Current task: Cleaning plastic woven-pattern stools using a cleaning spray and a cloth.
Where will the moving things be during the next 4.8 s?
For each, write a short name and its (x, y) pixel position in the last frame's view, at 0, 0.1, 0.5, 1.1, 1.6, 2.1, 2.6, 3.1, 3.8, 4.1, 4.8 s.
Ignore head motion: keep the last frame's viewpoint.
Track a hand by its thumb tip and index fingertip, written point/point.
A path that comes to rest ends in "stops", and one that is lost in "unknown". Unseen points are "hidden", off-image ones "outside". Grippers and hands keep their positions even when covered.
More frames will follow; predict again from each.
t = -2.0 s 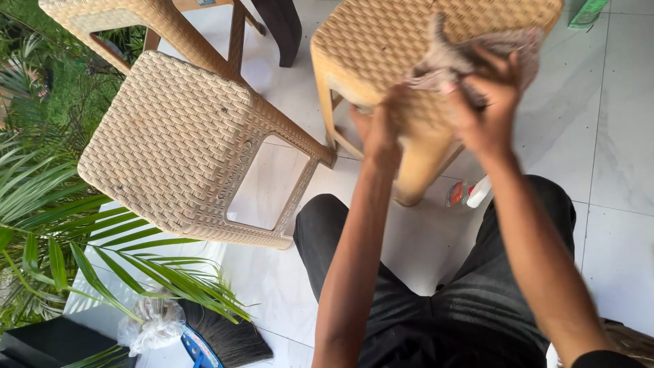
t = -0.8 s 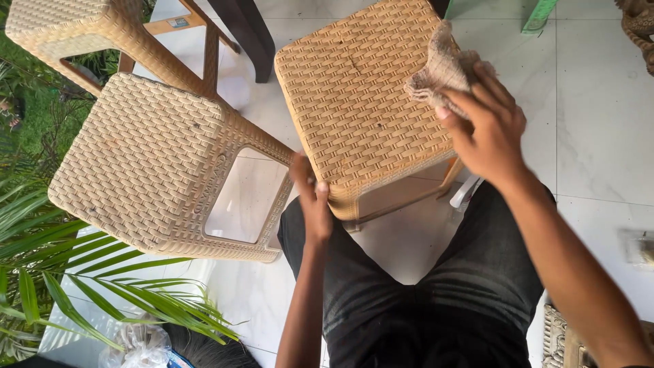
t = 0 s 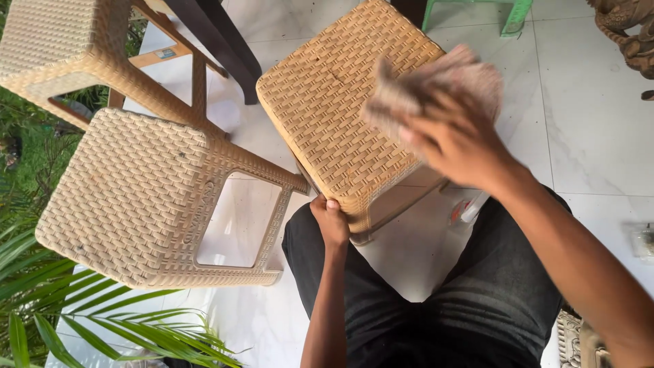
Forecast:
orange-tan woven plastic stool: (363, 123) (367, 123) (364, 125) (362, 126) (374, 114) (372, 114) (358, 119) (355, 129) (364, 122) (365, 118) (358, 128)
beige-pink cleaning cloth: (434, 94) (432, 84) (422, 63) (404, 49) (369, 121) (482, 34) (425, 39) (374, 44) (294, 152) (293, 152) (319, 190)
left hand: (331, 202)/(346, 189) (333, 201)/(347, 190) (331, 204)/(347, 193) (333, 205)/(348, 193) (333, 201)/(348, 192) (316, 160)/(339, 162) (276, 146)/(303, 133) (261, 143)/(294, 130) (281, 149)/(290, 131) (290, 152)/(294, 134) (278, 149)/(299, 125)
right hand: (401, 153)/(382, 139) (399, 122)/(389, 104) (381, 103)/(377, 68) (371, 78)/(367, 47) (337, 174)/(320, 140) (455, 82)/(460, 35) (402, 84)/(383, 78) (366, 91)/(352, 55) (292, 203)/(267, 181) (283, 206)/(267, 178) (326, 226)/(316, 192)

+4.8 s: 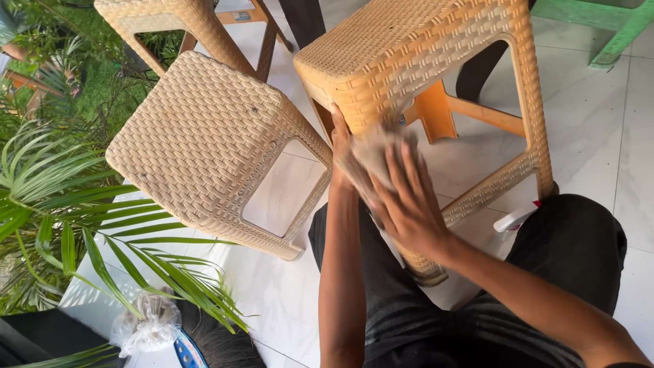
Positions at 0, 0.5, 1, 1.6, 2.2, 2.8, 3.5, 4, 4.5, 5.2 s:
orange-tan woven plastic stool: (424, 112) (424, 104) (414, 95) (417, 94) (420, 90) (412, 100) (406, 105) (411, 101) (415, 101) (392, 97)
beige-pink cleaning cloth: (376, 162) (373, 165) (368, 139) (498, 126) (500, 129) (505, 60) (504, 65) (503, 70) (513, 112) (522, 162)
left hand: (344, 116)/(365, 101) (330, 99)/(365, 96) (320, 78)/(339, 80) (375, 85)/(358, 85) (371, 86)/(361, 89) (374, 103)/(366, 101) (372, 113)/(364, 110) (364, 94)/(360, 98) (367, 97)/(361, 99) (349, 80)/(339, 86)
right hand: (374, 198)/(373, 162) (364, 209)/(365, 182) (369, 184)/(360, 146) (464, 158)/(484, 128) (483, 153)/(497, 121) (497, 58)/(502, 41) unknown

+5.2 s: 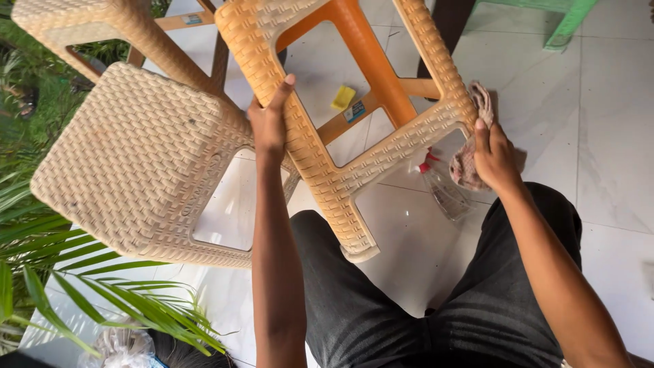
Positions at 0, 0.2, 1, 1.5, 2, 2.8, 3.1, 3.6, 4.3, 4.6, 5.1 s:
orange-tan woven plastic stool: (345, 92) (346, 89) (364, 84) (382, 89) (376, 104) (415, 116) (421, 118) (421, 118) (421, 118) (403, 122) (409, 115)
beige-pink cleaning cloth: (480, 148) (480, 141) (354, 163) (379, 214) (324, 96) (423, 184) (435, 183) (440, 193) (431, 150) (463, 88) (432, 147)
left hand: (293, 79)/(288, 84) (295, 77)/(286, 80) (305, 74)/(293, 76) (331, 96)/(311, 93) (367, 171)/(340, 156) (426, 251)/(395, 230) outside/(555, 361) outside (302, 86)/(307, 94) (327, 86)/(324, 85) (321, 87)/(323, 85)
right hand: (479, 121)/(479, 118) (479, 124)/(478, 122) (334, 205)/(319, 179) (387, 219)/(376, 205) (271, 94)/(265, 77) (405, 223)/(386, 199) (416, 225)/(404, 202) (416, 227)/(408, 203) (408, 167)/(387, 133) (416, 123)/(420, 71) (413, 183)/(402, 140)

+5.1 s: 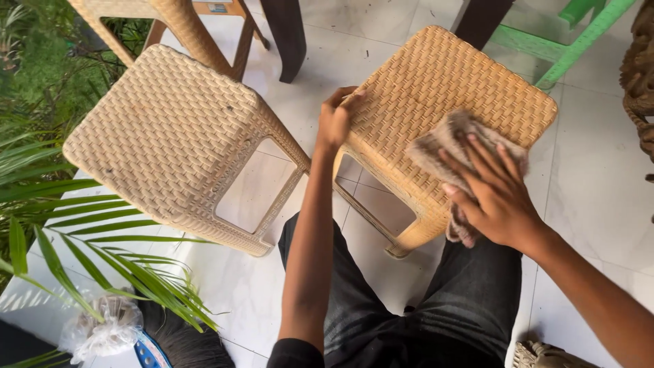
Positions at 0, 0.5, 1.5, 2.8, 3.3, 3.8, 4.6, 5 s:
orange-tan woven plastic stool: (439, 131) (443, 135) (424, 147) (414, 141) (410, 133) (407, 126) (420, 144) (422, 136)
beige-pink cleaning cloth: (465, 164) (527, 127) (532, 99) (434, 78) (368, 100) (472, 8) (501, 168) (510, 107)
left hand: (359, 93)/(356, 91) (379, 165)/(360, 121) (385, 157)/(369, 147) (321, 102)/(353, 122) (326, 104)/(333, 97) (314, 85)/(338, 112) (320, 123)/(344, 151) (316, 122)/(344, 154)
right hand: (443, 194)/(436, 153) (527, 127)/(517, 114) (560, 80)/(534, 80) (414, 113)/(408, 83) (346, 134)/(329, 101) (462, 29)/outside (519, 138)/(517, 120) (525, 84)/(524, 63)

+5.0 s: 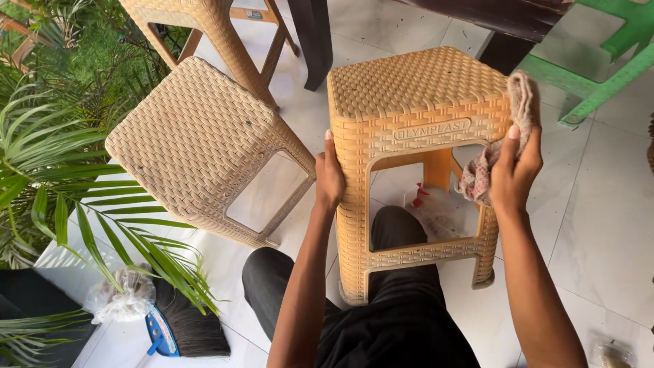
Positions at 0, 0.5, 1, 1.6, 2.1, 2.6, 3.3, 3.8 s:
beige-pink cleaning cloth: (503, 143) (517, 134) stops
left hand: (327, 134)/(349, 165) (327, 137)/(353, 162) (327, 137)/(356, 151) (325, 136)/(356, 145) (326, 135)/(354, 138) stops
right hand: (516, 125)/(521, 104) (518, 113)/(512, 98) (516, 115)/(513, 100) (516, 114)/(515, 94) (517, 112)/(514, 95) (521, 116)/(516, 97) (518, 117)/(515, 100) (519, 109)/(514, 99)

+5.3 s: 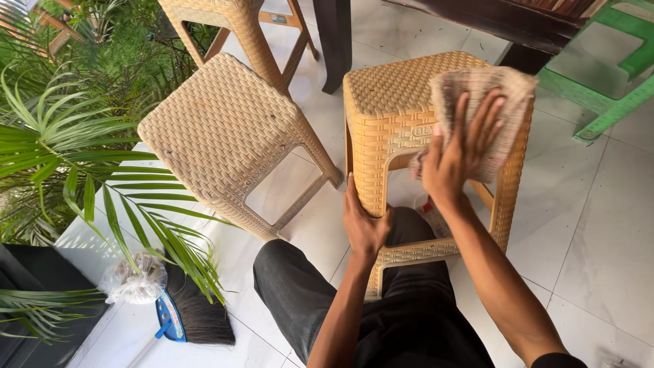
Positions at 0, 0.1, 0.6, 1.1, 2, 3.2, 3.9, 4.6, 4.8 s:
orange-tan woven plastic stool: (429, 158) (419, 159) (413, 152) (410, 150) (416, 140) (417, 144) (416, 139) stops
beige-pink cleaning cloth: (478, 114) (449, 115) (391, 103) (477, 205) (488, 203) (448, 208) (441, 210) stops
left hand: (386, 210)/(349, 174) (384, 209)/(344, 174) (380, 201)/(337, 173) (387, 194)/(344, 170) (388, 196)/(346, 172) (379, 162)/(338, 139) stops
right hand: (448, 126)/(473, 96) (422, 126)/(443, 94) (382, 142)/(376, 108) (493, 188)/(510, 165) (515, 189)/(503, 166) (440, 206)/(442, 191) (429, 205)/(438, 188) stops

